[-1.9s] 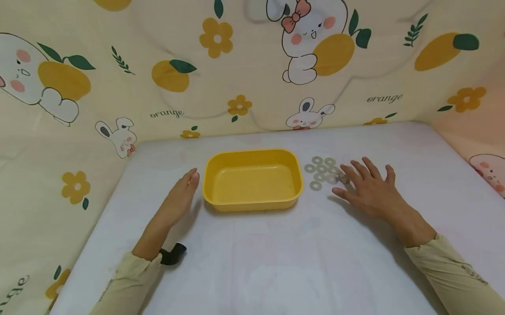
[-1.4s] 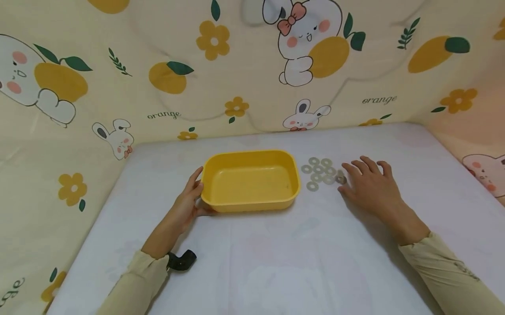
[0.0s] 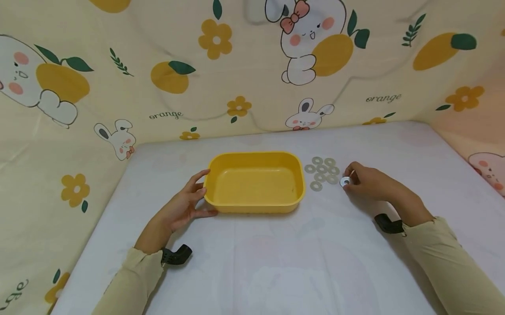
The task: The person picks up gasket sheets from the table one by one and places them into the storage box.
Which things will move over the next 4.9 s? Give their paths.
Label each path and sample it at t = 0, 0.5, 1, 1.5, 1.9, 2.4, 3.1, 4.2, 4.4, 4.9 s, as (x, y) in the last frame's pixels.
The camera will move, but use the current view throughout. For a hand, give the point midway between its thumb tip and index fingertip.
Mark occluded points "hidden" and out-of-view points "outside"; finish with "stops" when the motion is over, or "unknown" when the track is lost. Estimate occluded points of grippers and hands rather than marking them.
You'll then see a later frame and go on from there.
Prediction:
silver ring gasket: (345, 181) (347, 182) (347, 182) (347, 184) (347, 184) (341, 179) (311, 158) (275, 180) stops
right hand: (350, 183) (348, 183) (348, 184) (349, 185) (348, 185) (344, 181) (315, 162) (283, 167) (287, 164) (299, 157)

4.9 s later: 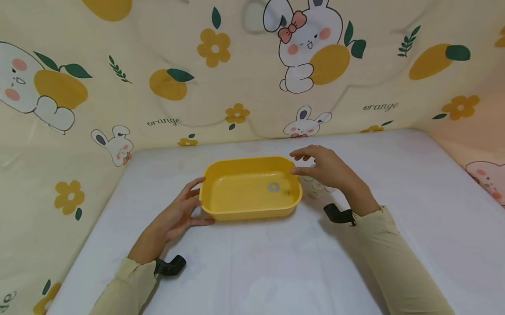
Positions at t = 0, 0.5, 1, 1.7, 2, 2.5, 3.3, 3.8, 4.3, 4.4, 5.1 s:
right hand: (297, 164) (326, 164) (317, 192) (318, 193) (319, 196) (320, 199) (318, 201) (320, 200) stops

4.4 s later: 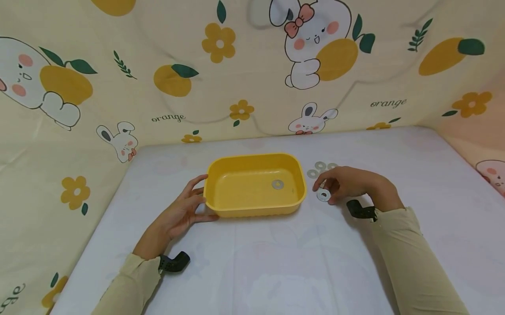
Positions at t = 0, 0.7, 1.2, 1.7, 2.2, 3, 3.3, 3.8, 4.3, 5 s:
silver ring gasket: (324, 194) (323, 193) (320, 180) (319, 172) (314, 166) (296, 163) (291, 163) (285, 180) stops
right hand: (326, 198) (326, 196) (324, 182) (323, 174) (317, 169) (298, 166) (294, 166) (292, 165) (306, 161) (315, 175)

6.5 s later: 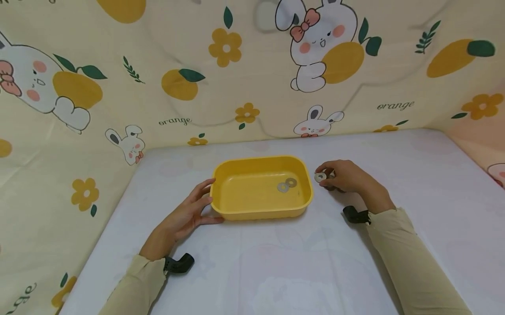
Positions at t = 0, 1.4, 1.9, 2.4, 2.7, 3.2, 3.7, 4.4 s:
silver ring gasket: (320, 177) (318, 167) (318, 161) (315, 157) (313, 156) (308, 157) (295, 164) (285, 178)
right hand: (322, 179) (321, 170) (320, 163) (317, 160) (316, 159) (310, 158) (297, 167) (286, 169)

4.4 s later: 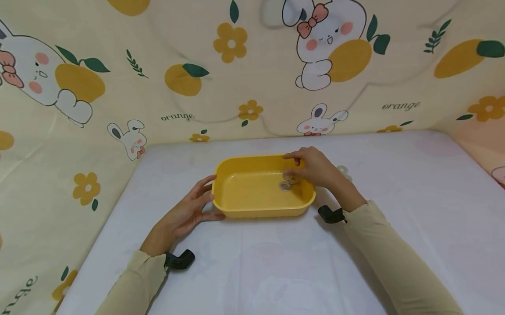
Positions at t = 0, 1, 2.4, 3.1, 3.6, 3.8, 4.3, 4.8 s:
silver ring gasket: hidden (348, 178) (356, 181) (358, 183) (356, 182) (354, 180) (350, 173) (332, 169)
right hand: (289, 167) (348, 174) (358, 183) (358, 187) (357, 185) (354, 181) (352, 175) (336, 172)

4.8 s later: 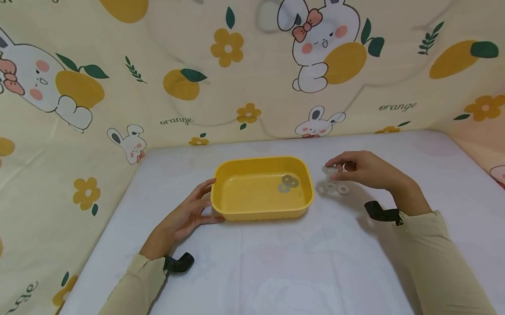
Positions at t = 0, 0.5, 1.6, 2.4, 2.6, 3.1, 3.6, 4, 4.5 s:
silver ring gasket: (330, 171) (321, 171) (299, 174) (295, 191) stops
right hand: (333, 173) (324, 174) (301, 179) (326, 165) (333, 173) (332, 187) (332, 188) stops

